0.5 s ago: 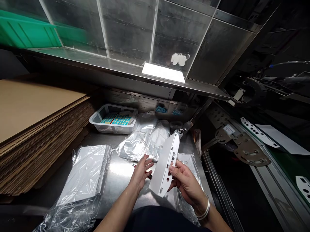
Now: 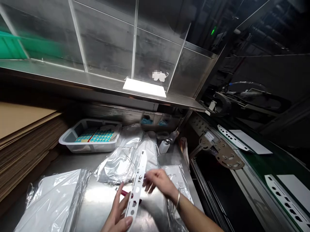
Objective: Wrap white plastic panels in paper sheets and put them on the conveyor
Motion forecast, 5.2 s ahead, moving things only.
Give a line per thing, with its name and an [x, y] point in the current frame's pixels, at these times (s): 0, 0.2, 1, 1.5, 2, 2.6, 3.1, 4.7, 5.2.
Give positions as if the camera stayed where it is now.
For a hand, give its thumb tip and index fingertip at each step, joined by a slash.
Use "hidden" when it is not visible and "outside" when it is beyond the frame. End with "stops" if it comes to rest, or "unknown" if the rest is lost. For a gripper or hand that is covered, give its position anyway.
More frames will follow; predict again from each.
white plastic panel: [137, 188] [129, 188] [133, 184] [80, 211] [87, 216] [88, 200] [93, 174] [179, 190] [179, 189]
white plastic panel: [287, 201] [287, 201] [287, 201] [287, 201] [287, 201] [287, 201] [287, 201] [287, 201] outside
clear plastic bag: [115, 166] [115, 166] [115, 166] [115, 164] [117, 169] [113, 169] [118, 166] [181, 198] [181, 199]
small white wipe: hidden [152, 157] [142, 148] hidden hidden hidden hidden [151, 155] [151, 155]
left hand: [127, 211]/[122, 184] [115, 217]/[111, 187] [120, 214]/[117, 185] [70, 231]/[66, 219] outside/[76, 223] [72, 217]/[85, 201] [74, 195]/[88, 178] unknown
right hand: [147, 171]/[145, 178] [152, 160]/[151, 158] [144, 153]/[140, 152] [128, 166]/[128, 167] [114, 174]/[119, 173] [115, 163]/[119, 162] [131, 148]/[132, 154] [189, 182]/[188, 177] outside

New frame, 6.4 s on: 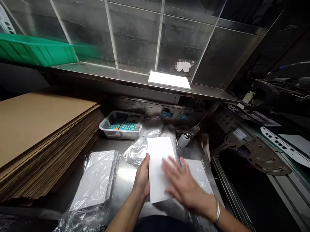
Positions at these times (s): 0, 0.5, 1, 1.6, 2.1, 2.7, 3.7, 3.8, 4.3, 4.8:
white plastic panel: [162, 169] [163, 171] [158, 167] [154, 164] [171, 161] [173, 177] [164, 165] [165, 164] [165, 168] [163, 169]
left hand: [151, 154]/[159, 153] [150, 155]/[159, 155] [144, 153]/[155, 154] [140, 153]/[149, 151] [183, 194]/[166, 156] [171, 181]/[174, 184] [152, 158]/[156, 161] [153, 160]/[159, 162] [154, 163]/[160, 164] [154, 163]/[157, 162]
right hand: [166, 183]/[163, 160] [188, 158]/[187, 160] [179, 163]/[179, 168] [176, 165]/[177, 170] unknown

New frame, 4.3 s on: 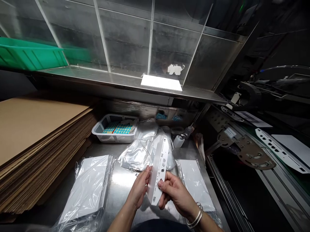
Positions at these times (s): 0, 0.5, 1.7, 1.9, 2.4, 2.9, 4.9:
white plastic panel: [160, 171] [158, 171] [99, 202] [119, 178] [121, 169] [111, 174] hidden
white plastic panel: [281, 150] [281, 150] [281, 150] [281, 150] [281, 150] [281, 150] outside
clear plastic bag: [137, 153] [137, 153] [133, 156] [131, 157] [130, 157] [114, 165] hidden
left hand: [150, 167]/[156, 167] [149, 166]/[153, 165] [95, 213]/[102, 201] [117, 183]/[119, 177] [118, 183]/[121, 166] [103, 173]/[120, 166] [191, 159]/[190, 155]
right hand: [159, 181]/[157, 181] [158, 183]/[156, 183] [136, 162]/[136, 163] [133, 154]/[136, 157] [141, 140]/[141, 142] [117, 170]/[113, 174] outside

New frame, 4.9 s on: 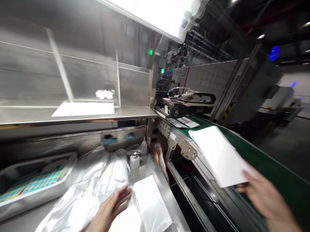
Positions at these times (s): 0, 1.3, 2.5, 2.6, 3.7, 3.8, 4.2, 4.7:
white plastic panel: [220, 155] [88, 218] [106, 212] [101, 224] [97, 230] [98, 230] [94, 230] outside
left hand: [118, 190]/[126, 183] [57, 220]/[84, 205] outside/[95, 209] outside/[91, 210] [73, 221]/[94, 217] [74, 221]/[96, 217] [73, 231]/[94, 223] outside/[95, 226]
right hand: [240, 174]/[237, 163] outside/[108, 210] [112, 210]/[99, 226] [112, 211]/[105, 214] [110, 213]/[108, 219] [111, 213]/[108, 216] outside outside

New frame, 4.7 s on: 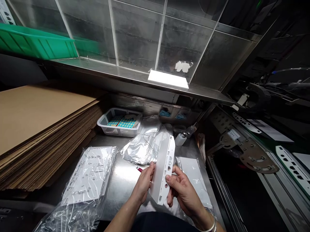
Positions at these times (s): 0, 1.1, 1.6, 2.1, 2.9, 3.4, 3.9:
white plastic panel: [164, 169] hidden [152, 168] [156, 158] [156, 180] [142, 175] [128, 169]
clear plastic bag: [139, 148] [139, 148] [139, 148] [139, 148] [139, 148] [135, 149] [143, 143]
small white wipe: hidden [167, 143] [182, 133] [183, 133] [164, 135] hidden hidden
right hand: [168, 176]/[166, 175] [167, 145]/[166, 144] [186, 133]/[184, 132] [182, 134]/[181, 133] [163, 141]/[161, 140] [135, 158]/[134, 160] [138, 141]/[140, 145]

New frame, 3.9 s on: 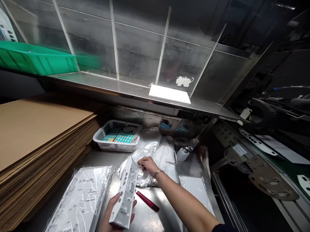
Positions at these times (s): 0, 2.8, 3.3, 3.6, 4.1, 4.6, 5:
white plastic panel: [124, 192] [202, 214] stops
white plastic panel: hidden [285, 173] [164, 189] [162, 191] [159, 198] [153, 197] [149, 194]
clear plastic bag: [143, 161] [205, 225] stops
right hand: [137, 159]/[139, 164] outside [175, 157]/[170, 155] [167, 156]/[164, 155] [163, 159]/[160, 154] [169, 183]/[168, 167] [170, 180]/[170, 185]

